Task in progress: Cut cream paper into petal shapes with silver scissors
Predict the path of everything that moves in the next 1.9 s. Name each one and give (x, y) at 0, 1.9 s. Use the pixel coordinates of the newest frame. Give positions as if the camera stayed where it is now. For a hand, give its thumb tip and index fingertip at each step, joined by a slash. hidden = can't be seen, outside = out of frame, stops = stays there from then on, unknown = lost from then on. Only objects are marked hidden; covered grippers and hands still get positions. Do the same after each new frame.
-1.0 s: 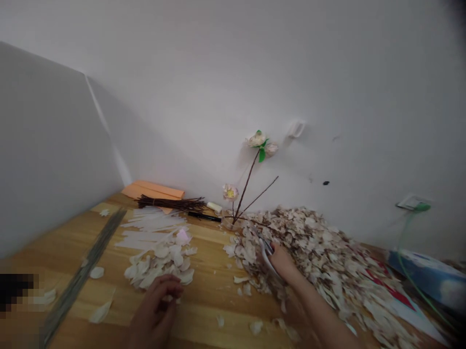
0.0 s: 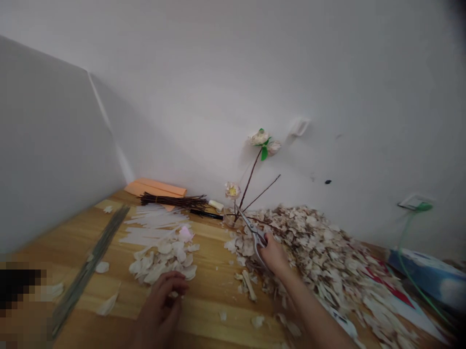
silver scissors: (255, 238) (223, 290)
left hand: (181, 296)/(187, 293) (207, 311)/(209, 306)
right hand: (260, 245)/(260, 241) (209, 315)/(220, 302)

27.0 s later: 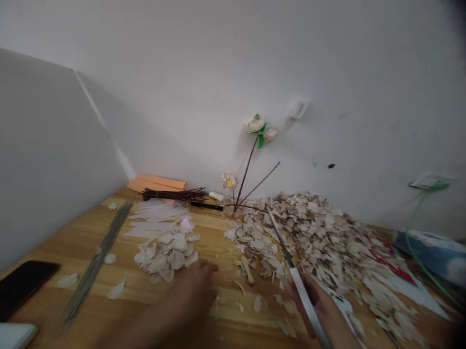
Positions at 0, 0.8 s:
silver scissors: (292, 269) (349, 284)
left hand: (210, 288)/(220, 275) (251, 286)/(256, 267)
right hand: (285, 281)/(288, 286) (337, 293)/(347, 295)

